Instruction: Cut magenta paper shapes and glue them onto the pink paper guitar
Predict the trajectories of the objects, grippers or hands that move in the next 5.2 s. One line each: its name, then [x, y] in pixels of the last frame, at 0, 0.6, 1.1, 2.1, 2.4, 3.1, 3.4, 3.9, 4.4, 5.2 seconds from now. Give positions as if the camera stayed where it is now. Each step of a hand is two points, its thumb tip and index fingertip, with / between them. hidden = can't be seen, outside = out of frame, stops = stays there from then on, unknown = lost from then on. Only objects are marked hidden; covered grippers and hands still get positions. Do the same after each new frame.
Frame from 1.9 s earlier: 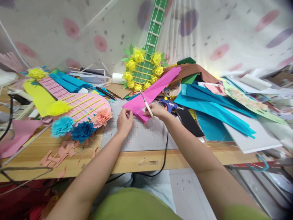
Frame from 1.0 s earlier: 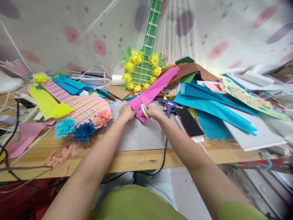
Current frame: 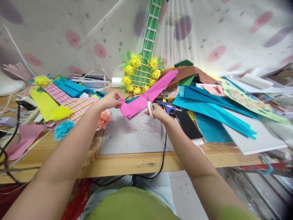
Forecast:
white-handled scissors: [149, 105] [146, 107] [146, 108] [151, 108] [150, 109] [153, 116] [154, 119] [148, 123] stops
small folded magenta paper strip: [122, 104] [118, 109] [117, 106] stops
left hand: [122, 104]/[122, 100] [118, 106]/[119, 104] [119, 102]/[122, 99] [132, 110]/[130, 106] [132, 108]/[128, 104] [132, 114]/[131, 111] [132, 115]/[130, 112] [131, 115]/[129, 113] stops
right hand: [144, 113]/[147, 110] [145, 114]/[147, 112] [146, 115]/[147, 113] [145, 111]/[149, 112] [141, 106]/[143, 110] unknown

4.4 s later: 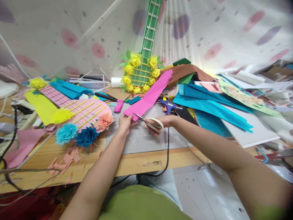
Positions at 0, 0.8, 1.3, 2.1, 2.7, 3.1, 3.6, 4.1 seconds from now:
small folded magenta paper strip: hidden hidden hidden hidden hidden [134, 117] [134, 117] [124, 102]
left hand: [134, 115]/[132, 113] [133, 116]/[132, 115] [133, 116]/[132, 115] [131, 114]/[133, 115] [132, 115]/[134, 114] [131, 112]/[134, 114] [129, 114]/[131, 115] [122, 97]/[122, 100]
right hand: [145, 121]/[151, 130] [145, 122]/[151, 127] [146, 121]/[151, 128] [144, 119]/[148, 126] [143, 117]/[147, 127] [141, 116]/[146, 126] [140, 119]/[146, 125] [152, 123]/[157, 128]

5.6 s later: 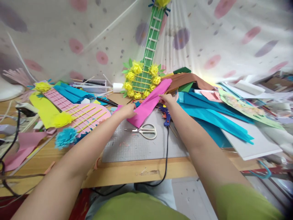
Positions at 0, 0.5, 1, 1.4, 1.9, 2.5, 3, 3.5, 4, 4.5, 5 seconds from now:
white-handled scissors: [144, 131] [144, 131] [144, 131] [144, 131] [142, 132] [153, 118] [151, 115] [147, 108] [150, 119] [146, 120] [147, 120]
long folded magenta paper sheet: [151, 102] [151, 96] [193, 81] stops
small folded magenta paper strip: hidden hidden hidden [120, 109] [120, 110] [129, 103] [137, 120] [134, 118] [130, 115] [133, 117] [133, 118]
left hand: [137, 115]/[136, 111] [134, 109]/[134, 106] [126, 103]/[127, 105] [120, 110]/[116, 109] [119, 113]/[117, 108] [130, 102]/[129, 100] [139, 119]/[139, 118] [137, 118]/[136, 117] [132, 115]/[132, 115] [134, 117]/[134, 117] [134, 119]/[134, 118]
right hand: [157, 96]/[158, 95] [160, 91]/[160, 91] [188, 88]/[190, 86] [148, 128]/[146, 125] [147, 133]/[146, 128] [154, 122]/[154, 121] [145, 115]/[148, 116] [138, 111]/[143, 110] [146, 125]/[150, 124] [144, 126]/[149, 127] [146, 124]/[150, 126]

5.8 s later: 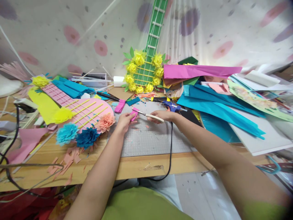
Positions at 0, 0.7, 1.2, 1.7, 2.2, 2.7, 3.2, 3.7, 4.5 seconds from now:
white-handled scissors: [149, 116] [149, 108] [148, 99] [153, 115] [149, 115] [149, 115] [152, 116] [149, 114] [151, 116]
small folded magenta paper strip: [134, 114] [133, 113] [136, 110] [132, 108] [135, 110] [135, 110] [132, 109] [135, 110] [138, 111]
left hand: [136, 114]/[136, 114] [135, 111]/[134, 111] [138, 112]/[137, 112] [133, 109]/[133, 110] [135, 112]/[135, 112] [135, 112]/[135, 113] [132, 110]/[130, 112] [135, 112]/[133, 113] [137, 114]/[139, 114]
right hand: [146, 120]/[153, 120] [145, 113]/[149, 116] [139, 105]/[144, 103] [151, 120]/[156, 123] [146, 119]/[152, 122] [147, 120]/[152, 121] [151, 121]/[155, 124] [148, 119]/[152, 122] [149, 121]/[154, 122]

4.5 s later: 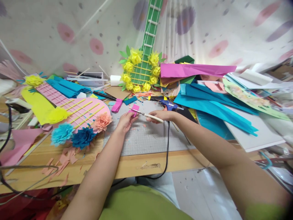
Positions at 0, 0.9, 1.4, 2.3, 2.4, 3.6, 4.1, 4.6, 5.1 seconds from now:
white-handled scissors: [148, 116] [147, 118] [148, 114] [146, 110] [145, 110] [138, 122] [138, 120] stops
small folded magenta paper strip: [135, 111] [134, 114] [130, 114] [134, 117] [133, 118] [127, 116] stops
left hand: [134, 113]/[136, 113] [134, 115]/[134, 115] [127, 109]/[126, 111] [137, 116]/[136, 117] [137, 117]/[135, 118] [124, 110]/[123, 111] [127, 111]/[126, 112] stops
right hand: [145, 120]/[151, 121] [144, 124]/[151, 124] [148, 113]/[149, 121] [136, 117]/[141, 113] [136, 116]/[141, 114] [134, 128]/[137, 124] [132, 126]/[135, 125] [132, 125]/[135, 126] [134, 125]/[138, 127]

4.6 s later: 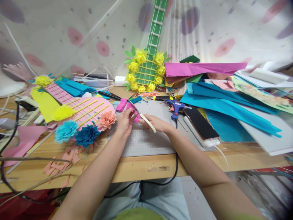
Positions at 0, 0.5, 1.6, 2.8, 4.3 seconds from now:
white-handled scissors: [143, 117] [145, 117] [146, 117] [148, 117] [151, 118]
right hand: [138, 122]/[141, 124] [140, 123]/[144, 125] [143, 124]/[149, 126] [146, 123]/[151, 124] [149, 124]/[153, 125]

